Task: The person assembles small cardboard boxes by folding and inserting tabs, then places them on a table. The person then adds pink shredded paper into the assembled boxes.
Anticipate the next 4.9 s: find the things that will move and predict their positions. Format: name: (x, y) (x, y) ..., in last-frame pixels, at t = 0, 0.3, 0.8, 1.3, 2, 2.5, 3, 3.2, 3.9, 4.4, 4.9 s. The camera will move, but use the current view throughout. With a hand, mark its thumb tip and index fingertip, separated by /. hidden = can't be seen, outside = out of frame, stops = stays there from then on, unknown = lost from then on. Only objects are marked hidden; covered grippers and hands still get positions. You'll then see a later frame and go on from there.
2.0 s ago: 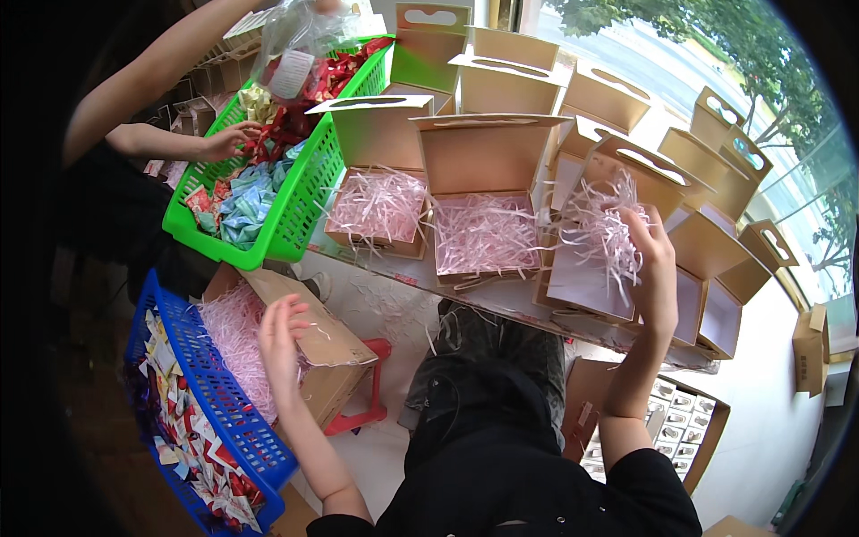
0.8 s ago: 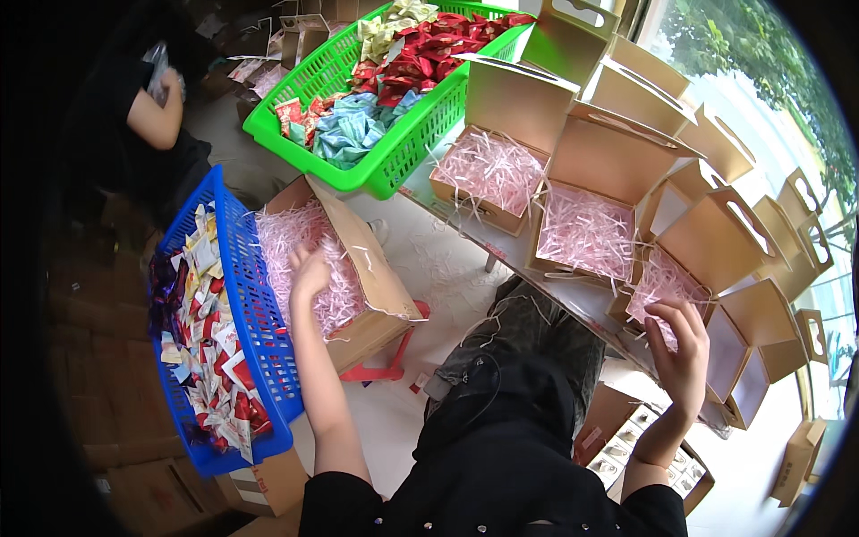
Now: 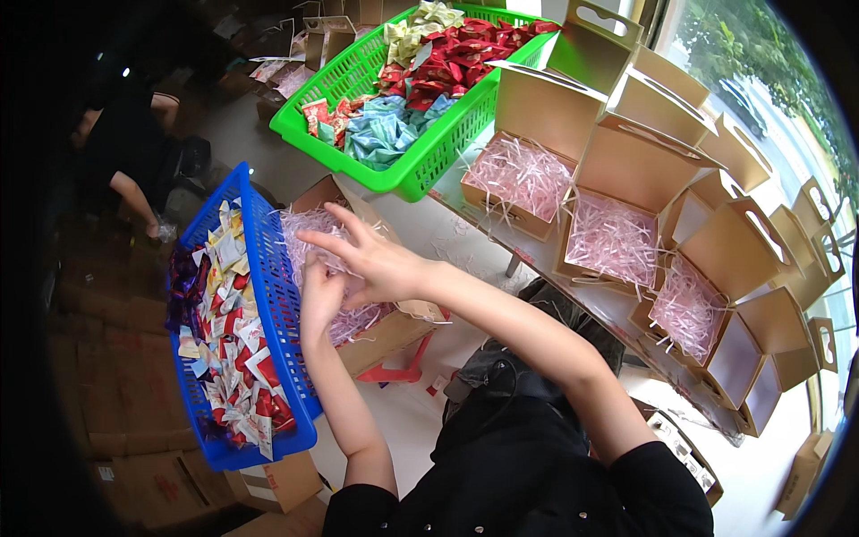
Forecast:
clump of pink shredded paper: (336, 262) (380, 267) (351, 247) (379, 230) (684, 283) (740, 358) (731, 359) (724, 359) (737, 357) stops
clump of pink shredded paper: hidden hidden hidden hidden hidden hidden hidden hidden hidden (314, 232) (543, 320)
left hand: (342, 260)/(345, 254) (350, 293)/(328, 277) (360, 264)/(318, 222) (322, 243)/(367, 219) (367, 262)/(352, 266) (359, 259)/(354, 265) (361, 293)/(365, 288) (352, 280)/(355, 278) (339, 276)/(349, 267) (291, 251)/(281, 220) (527, 320)/(532, 253)
right hand: (353, 296)/(314, 231) (379, 298)/(366, 279) (373, 252)/(367, 244) (388, 213)/(379, 214) (678, 289)/(686, 266) (740, 379)/(761, 342) (739, 362)/(742, 347) (721, 369)/(726, 346) (753, 356)/(755, 351) (715, 349)/(716, 344) (604, 254)/(532, 231)

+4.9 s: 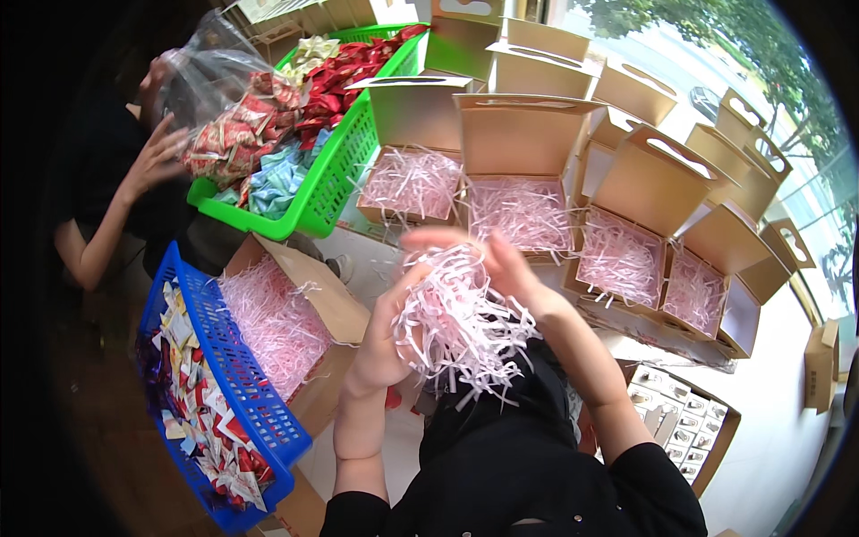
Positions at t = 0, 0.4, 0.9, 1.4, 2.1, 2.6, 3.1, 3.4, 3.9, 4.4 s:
clump of pink shredded paper: (456, 315) (491, 283) (680, 304) (739, 310) (728, 318) (740, 314) stops
clump of pink shredded paper: hidden hidden hidden hidden hidden hidden hidden (256, 297) (270, 290) (289, 284)
left hand: (433, 321)/(423, 256) (482, 306)/(497, 281) (400, 298)/(399, 283) (283, 297)/(273, 306) (307, 328)/(302, 329) (281, 308)/(279, 303) (283, 322)/(272, 308) (248, 313)/(233, 298) (262, 310)/(247, 280) (272, 295)/(251, 286)
right hand: (486, 234)/(419, 234) (526, 245)/(463, 248) (698, 303)/(697, 278) (731, 331)/(751, 287) (732, 322)/(739, 304) (757, 311)/(759, 306) (677, 315)/(679, 308) (568, 340)/(567, 330) (290, 327)/(269, 249) (297, 274)/(281, 266)

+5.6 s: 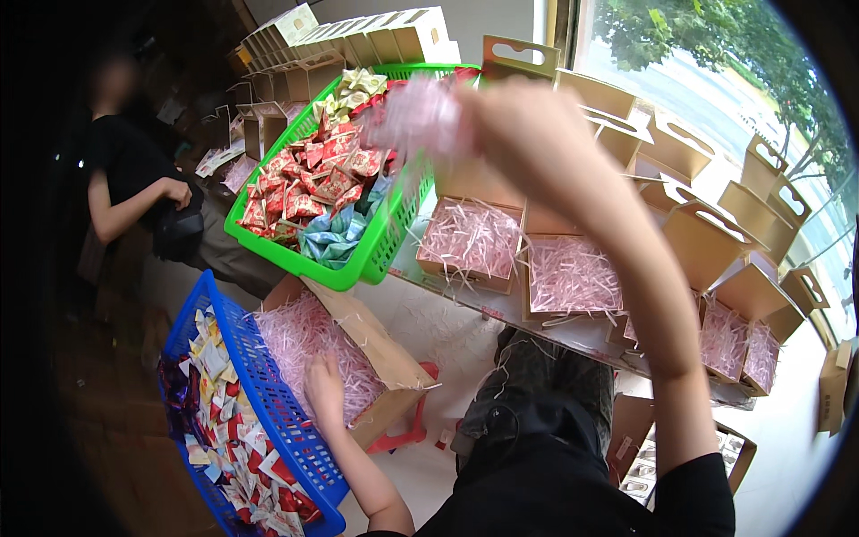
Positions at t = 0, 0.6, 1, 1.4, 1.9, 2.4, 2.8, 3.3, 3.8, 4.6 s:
clump of pink shredded paper: (419, 118) (496, 105) (490, 117) (493, 134) (508, 136) (467, 125) (489, 130) (481, 156) (490, 148) (489, 164)
left hand: (332, 351)/(326, 362) (359, 367)/(344, 371) (362, 374)/(346, 373) (365, 371)/(350, 371) (367, 374)/(352, 373) (366, 383)/(367, 380) (369, 383)/(367, 384) (372, 381)/(368, 379) (334, 290)/(332, 282) (192, 143)/(199, 134)
right hand: (473, 135)/(478, 131) (494, 121)/(506, 109) (480, 132)/(490, 112) (517, 160)/(514, 145) (491, 148)/(492, 142) (471, 112)/(482, 110) (506, 138)/(497, 133) (508, 168)/(502, 166) (484, 146)/(485, 137) (500, 159)/(472, 158)

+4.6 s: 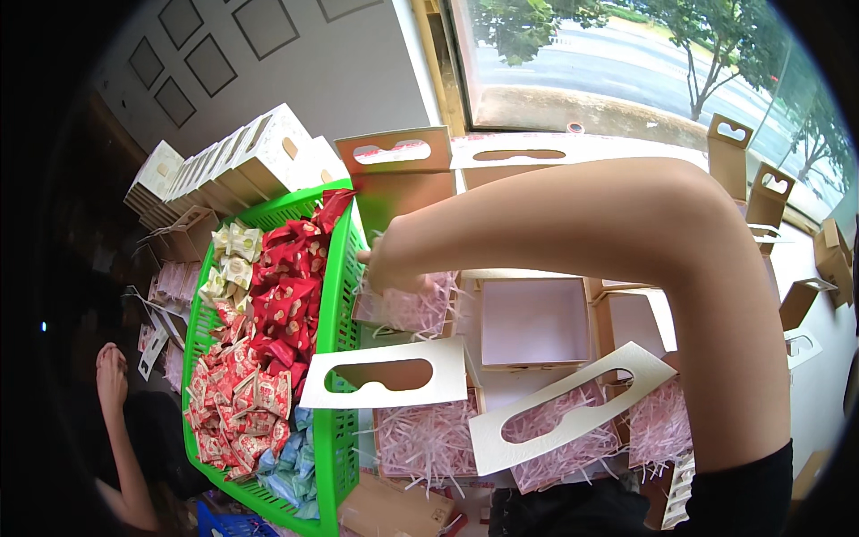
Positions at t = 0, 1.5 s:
clump of pink shredded paper: (409, 302) (413, 275)
left hand: (114, 362)/(115, 349) (395, 534)/(387, 529)
right hand: (419, 294)/(387, 296) (391, 226)/(378, 208)

